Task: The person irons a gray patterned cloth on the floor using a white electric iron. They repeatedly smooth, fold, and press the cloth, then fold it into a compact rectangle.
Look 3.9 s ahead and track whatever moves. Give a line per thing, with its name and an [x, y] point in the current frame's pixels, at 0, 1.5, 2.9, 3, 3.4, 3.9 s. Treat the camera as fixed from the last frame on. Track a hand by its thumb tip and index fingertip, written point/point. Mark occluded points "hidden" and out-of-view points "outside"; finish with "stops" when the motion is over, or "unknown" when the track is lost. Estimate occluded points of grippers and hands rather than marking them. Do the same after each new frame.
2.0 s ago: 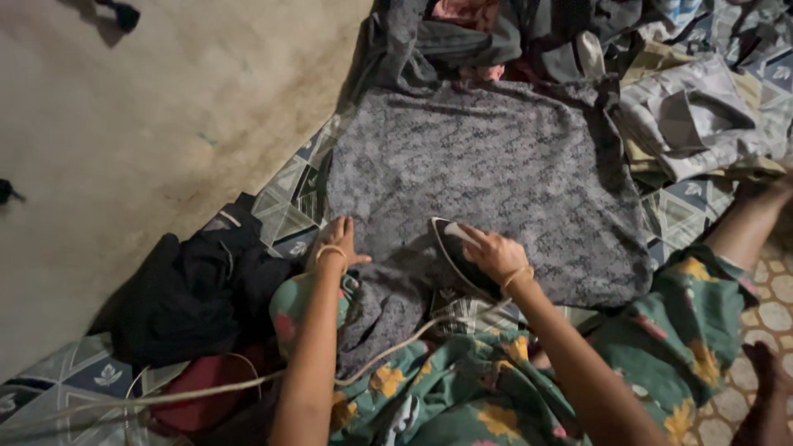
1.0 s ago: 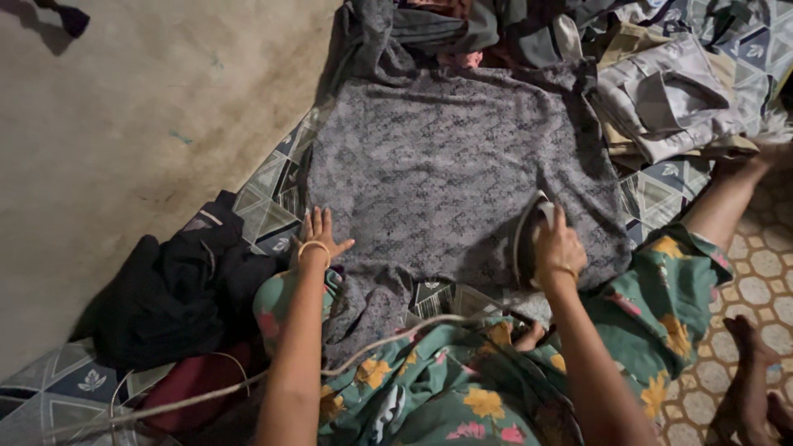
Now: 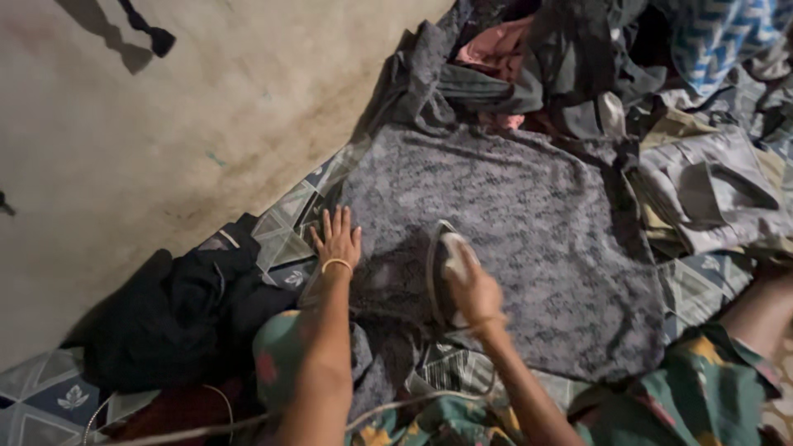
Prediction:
white and black electric iron: [447, 273] [465, 221] [520, 253] [490, 241] [410, 181] [478, 188]
left hand: [358, 228]/[344, 206] [357, 226]/[348, 205] [372, 163]/[350, 154] [377, 162]/[356, 155] [359, 149]/[362, 151] [386, 201]/[375, 179]
right hand: [448, 270]/[463, 241] [470, 217]/[482, 193] [529, 253]/[542, 225] [495, 241]/[503, 213] [402, 175]/[400, 150] [480, 180]/[491, 155]

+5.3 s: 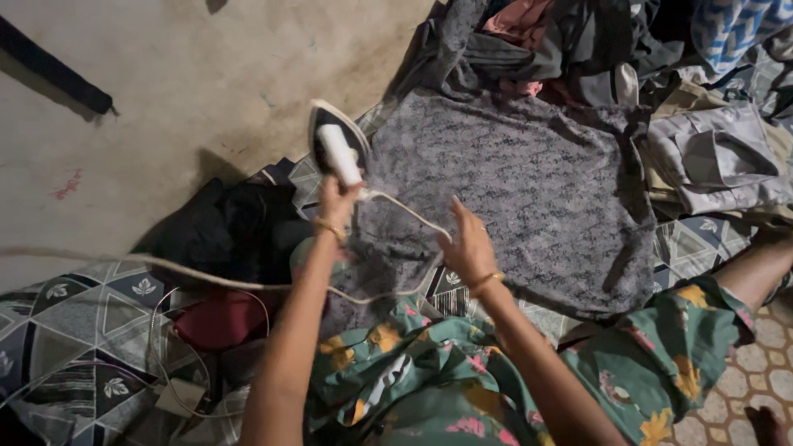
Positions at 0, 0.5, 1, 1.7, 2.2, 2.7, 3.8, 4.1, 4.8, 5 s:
white and black electric iron: [338, 149] [275, 157] stops
gray patterned shirt: [506, 198] [506, 198] [506, 198] [507, 190] [509, 187] [496, 167] [503, 162] [517, 163] stops
left hand: [364, 182]/[353, 171] [300, 170]/[292, 160] [350, 203]/[331, 196] [296, 219]/[287, 220] [316, 281]/[308, 271] [346, 140]/[342, 142] [358, 197]/[356, 195] [353, 177]/[354, 176] [329, 200]/[331, 202] [328, 228]/[322, 227]
right hand: [437, 236]/[454, 197] [522, 290]/[525, 274] [523, 300]/[523, 276] [610, 303]/[605, 293] [634, 304]/[634, 296] [652, 225]/[650, 219] [386, 207]/[382, 195] [401, 212]/[397, 210] [397, 204]/[393, 203] [386, 176]/[384, 172]

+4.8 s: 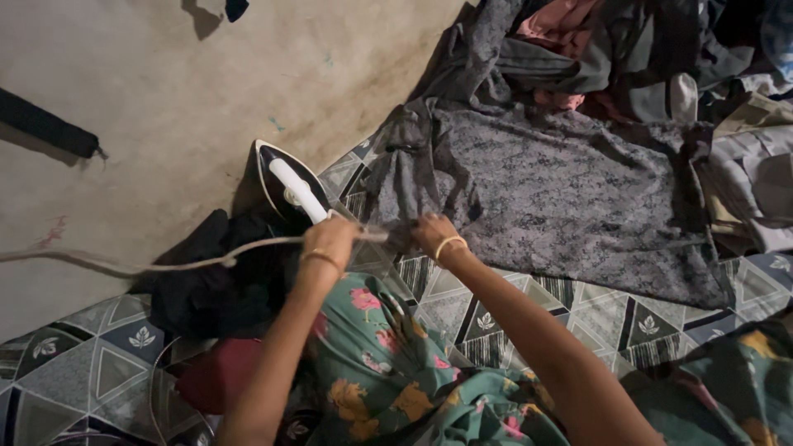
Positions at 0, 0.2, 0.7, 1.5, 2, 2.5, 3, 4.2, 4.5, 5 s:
white and black electric iron: [292, 186] [292, 186] [292, 186] [292, 186] [292, 186] [292, 186] [292, 186] [484, 246] [497, 257] [407, 236]
gray patterned shirt: [551, 198] [556, 201] [532, 197] [551, 195] [548, 193] [552, 197] [552, 197] [552, 197] [560, 206] [542, 197]
left hand: [350, 237]/[351, 238] [347, 267]/[341, 264] [395, 222]/[383, 213] [414, 189]/[392, 197] [429, 135]/[422, 134] [485, 236]/[479, 205] [355, 191]/[325, 179] [405, 214]/[389, 214] [395, 233]/[382, 232] [352, 204]/[344, 198]
right hand: [422, 236]/[417, 235] [411, 207]/[409, 202] [650, 269]/[666, 268] [701, 260]/[720, 259] [644, 228]/[651, 226] [494, 256]/[507, 225] [694, 273]/[732, 279] [485, 244]/[494, 218] [491, 259]/[498, 228] [389, 235]/[393, 215]

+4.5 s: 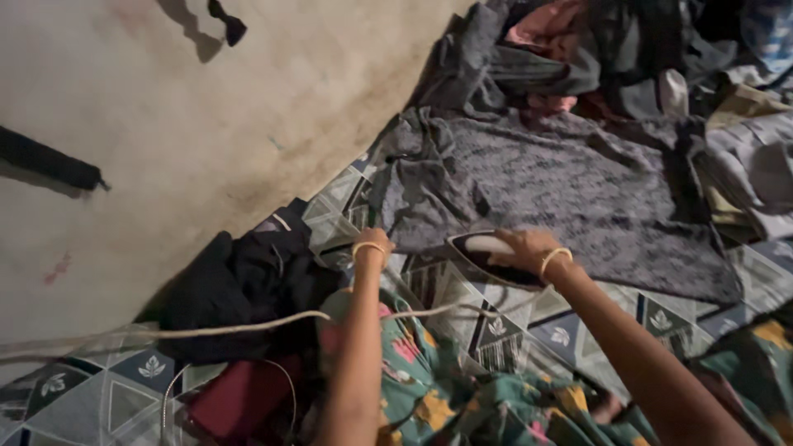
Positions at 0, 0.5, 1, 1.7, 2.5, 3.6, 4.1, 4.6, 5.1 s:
white and black electric iron: [496, 256] [405, 244] [513, 262] [526, 270] [527, 230] [678, 268] [705, 275] [594, 308] [427, 218]
gray patterned shirt: [551, 201] [533, 193] [545, 194] [538, 190] stops
left hand: [393, 242]/[380, 242] [349, 218]/[340, 213] [383, 234]/[367, 237] [399, 227]/[400, 219] [435, 235]/[421, 209] [447, 230]/[416, 207] [446, 231]/[416, 207] [449, 235]/[419, 206] [433, 244]/[427, 235]
right hand: [490, 260]/[494, 229] [388, 246]/[390, 226] [502, 261]/[507, 242] [520, 265]/[537, 246] [532, 214]/[534, 198] [687, 246]/[695, 237] [716, 253]/[729, 247] [595, 284]/[606, 274] [441, 273]/[464, 224]

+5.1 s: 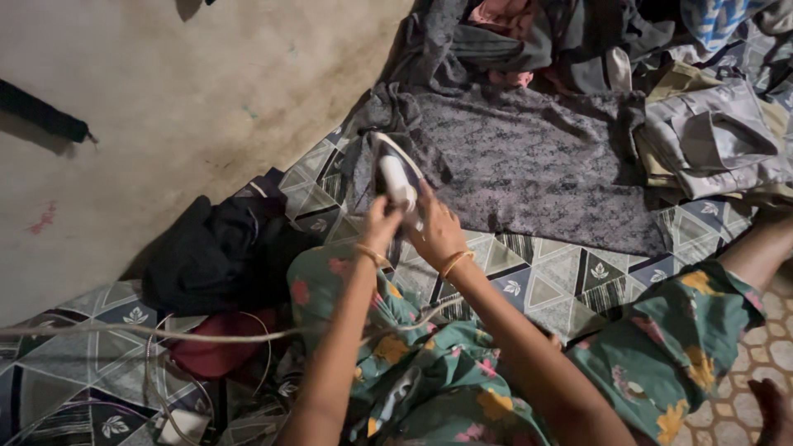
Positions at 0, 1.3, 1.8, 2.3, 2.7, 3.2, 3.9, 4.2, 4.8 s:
white and black electric iron: [398, 180] [278, 166] stops
left hand: [404, 205]/[399, 199] [398, 200]/[391, 189] [400, 180]/[388, 188] [419, 163]/[414, 166] [418, 200]/[410, 195] [429, 205]/[423, 202] [428, 208]/[428, 201] [430, 208]/[428, 201] [420, 194]/[420, 186]
right hand: [408, 225]/[428, 180] [626, 226]/[664, 231] [632, 218]/[654, 208] [546, 223]/[563, 205] [447, 151]/[447, 142] [412, 86]/[413, 86] [571, 146]/[566, 151] [557, 145]/[574, 152] [625, 135]/[628, 141]

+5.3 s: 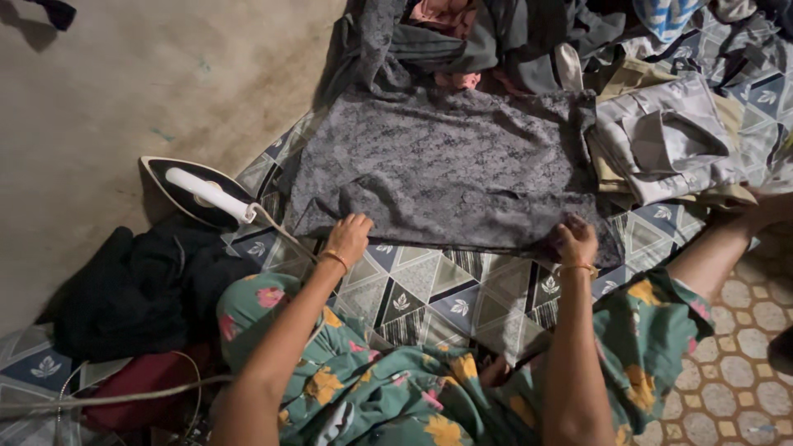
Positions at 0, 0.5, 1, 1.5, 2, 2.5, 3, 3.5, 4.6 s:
white and black electric iron: [200, 192] [200, 192] [200, 192] [203, 189] [191, 184] [318, 175] [357, 225] [367, 216] [432, 204]
left hand: [365, 237]/[368, 228] [395, 202]/[394, 189] [413, 218]/[405, 187] [253, 185]/[213, 187] [227, 181]/[197, 187] [330, 185]/[337, 193] [326, 203]/[321, 186] [343, 204]/[325, 186] [340, 206]/[321, 186]
right hand: [561, 221]/[572, 213] [565, 200]/[577, 202] [450, 216]/[466, 190] [525, 226]/[544, 207] [400, 231]/[406, 211] [332, 210]/[341, 189] [358, 216]/[365, 193] [364, 209]/[363, 195] [432, 194]/[436, 178]

